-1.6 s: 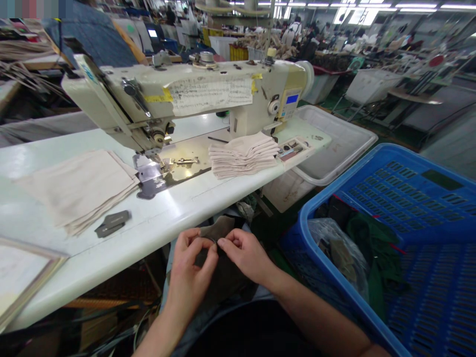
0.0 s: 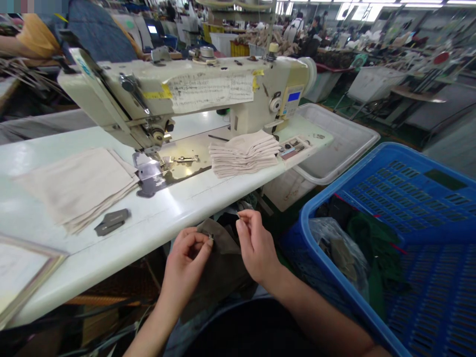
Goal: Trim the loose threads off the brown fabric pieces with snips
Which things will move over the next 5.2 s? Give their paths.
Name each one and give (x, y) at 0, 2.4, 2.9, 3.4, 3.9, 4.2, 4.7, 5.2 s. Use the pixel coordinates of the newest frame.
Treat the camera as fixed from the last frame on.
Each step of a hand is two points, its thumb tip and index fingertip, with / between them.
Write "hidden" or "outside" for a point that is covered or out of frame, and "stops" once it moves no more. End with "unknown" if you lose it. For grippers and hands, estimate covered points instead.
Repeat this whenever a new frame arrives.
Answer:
brown fabric piece: (220, 262) (213, 251) (215, 244) (216, 254) (206, 267) (210, 265) (209, 266) (218, 263)
thread snips: (244, 221) hidden hidden (229, 235) (224, 246) (226, 244) (226, 245) (226, 241)
left hand: (211, 240)/(209, 248) (205, 261)/(199, 266) (216, 264)/(207, 261) (209, 262)/(203, 267) (203, 240)/(204, 246) (206, 241)/(206, 245) (207, 241)/(207, 246) (210, 245)/(211, 249)

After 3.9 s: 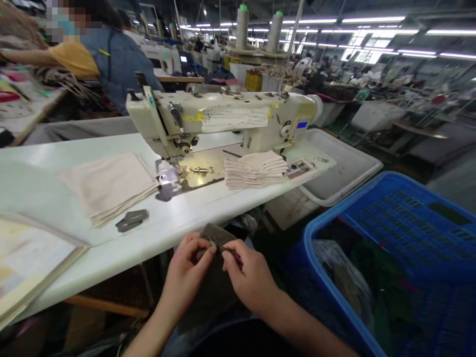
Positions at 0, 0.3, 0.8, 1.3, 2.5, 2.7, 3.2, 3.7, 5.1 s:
brown fabric piece: (213, 272) (217, 271) (216, 272) (224, 270) (229, 271) (229, 272) (217, 273) (220, 271) (225, 270)
thread snips: (231, 254) (232, 253) (233, 254) (233, 250) (243, 241) (243, 241) (223, 258) (224, 249) (249, 242)
left hand: (213, 246)/(213, 252) (216, 246)/(215, 251) (216, 247)/(215, 252) (218, 251)/(219, 255) (221, 254)/(220, 259) (220, 256)/(219, 265) (214, 250)/(212, 255) (216, 249)/(215, 255) (216, 252)/(215, 261)
right hand: (225, 254)/(220, 255) (227, 252)/(224, 251) (227, 253)/(223, 254) (225, 246)/(228, 258) (227, 250)/(230, 251) (226, 250)/(230, 252) (223, 261)/(219, 258) (226, 250)/(224, 256) (227, 244)/(237, 237)

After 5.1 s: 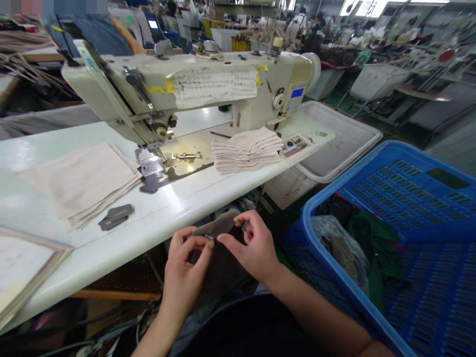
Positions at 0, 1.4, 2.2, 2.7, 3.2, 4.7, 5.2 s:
brown fabric piece: (222, 258) (215, 256) (217, 255) (219, 254) (223, 245) (214, 249) (215, 248)
thread snips: (244, 228) (223, 240) (222, 241) (225, 241) (242, 232) (221, 238) (222, 238)
left hand: (210, 241)/(210, 250) (209, 241)/(209, 248) (210, 242)/(210, 250) (212, 245)/(212, 250) (212, 246)/(205, 260) (205, 238)/(210, 241) (211, 240)/(213, 250)
right hand: (220, 233)/(231, 224) (225, 239)/(221, 237) (220, 242)/(221, 248) (218, 241)/(224, 244) (219, 233)/(225, 232) (221, 241)/(218, 240) (220, 241)/(221, 240)

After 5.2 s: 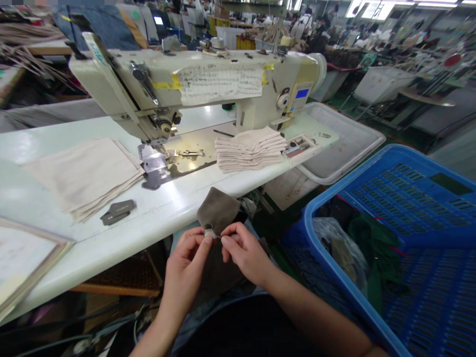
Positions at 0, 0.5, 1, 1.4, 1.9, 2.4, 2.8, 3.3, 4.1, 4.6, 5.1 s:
brown fabric piece: (216, 246) (216, 245) (220, 247) (221, 248) (222, 256) (213, 260) (213, 261) (214, 261) (217, 261) (218, 259) (223, 260)
thread snips: (224, 236) (240, 233) (238, 231) (232, 235) (240, 220) (219, 237) (219, 237) (219, 238) (228, 241) (241, 240) (237, 233)
left hand: (213, 238)/(214, 248) (207, 237)/(210, 244) (209, 239)/(206, 254) (211, 246)/(217, 247) (213, 238)/(212, 251) (208, 237)/(210, 247) (209, 238)/(210, 249) (209, 239)/(211, 250) (209, 242)/(211, 249) (208, 247)/(206, 258) (211, 247)/(214, 253)
right hand: (222, 239)/(222, 238) (222, 234)/(229, 231) (222, 232)/(229, 241) (212, 240)/(223, 249) (228, 218)/(233, 231) (218, 238)/(217, 239) (218, 237)/(216, 242) (220, 237)/(218, 243) (217, 241)/(222, 246) (224, 239)/(227, 242) (223, 236)/(231, 238)

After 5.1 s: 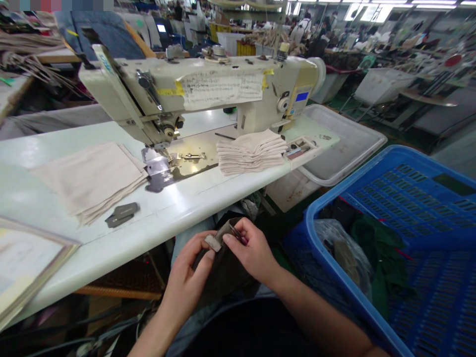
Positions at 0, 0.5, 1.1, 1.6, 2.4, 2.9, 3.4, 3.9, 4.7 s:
thread snips: (239, 235) (236, 224) (223, 240) (224, 241) (236, 242) (234, 243) (238, 236) (239, 233) (220, 246)
left hand: (213, 249)/(216, 255) (209, 243)/(207, 256) (210, 244)/(209, 255) (210, 246)/(210, 257) (209, 245)/(206, 262) (208, 247)/(206, 260) (219, 249)/(210, 247) (214, 247)/(212, 255) (210, 245)/(214, 249)
right hand: (225, 238)/(233, 240) (234, 229)/(232, 225) (221, 240)/(221, 246) (221, 244)/(223, 248) (217, 242)/(225, 245) (217, 244)/(220, 248) (220, 240)/(222, 245) (217, 241)/(223, 244) (224, 244)/(218, 254)

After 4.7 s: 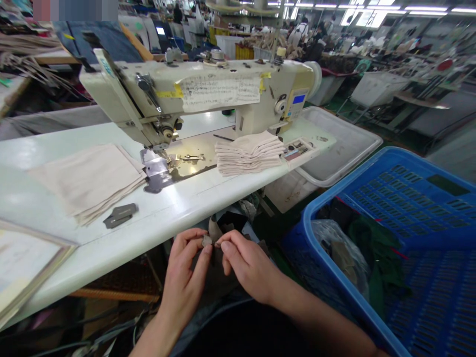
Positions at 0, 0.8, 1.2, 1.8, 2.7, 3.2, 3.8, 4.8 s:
thread snips: (219, 246) (221, 242) (232, 243) (241, 235) (242, 222) (220, 241) (220, 243) (236, 233)
right hand: (223, 243)/(217, 254) (222, 242)/(221, 251) (218, 244)/(224, 250) (218, 241)/(227, 234) (237, 228)/(234, 218) (219, 242)/(219, 247) (219, 241)/(220, 247) (218, 237)/(223, 238)

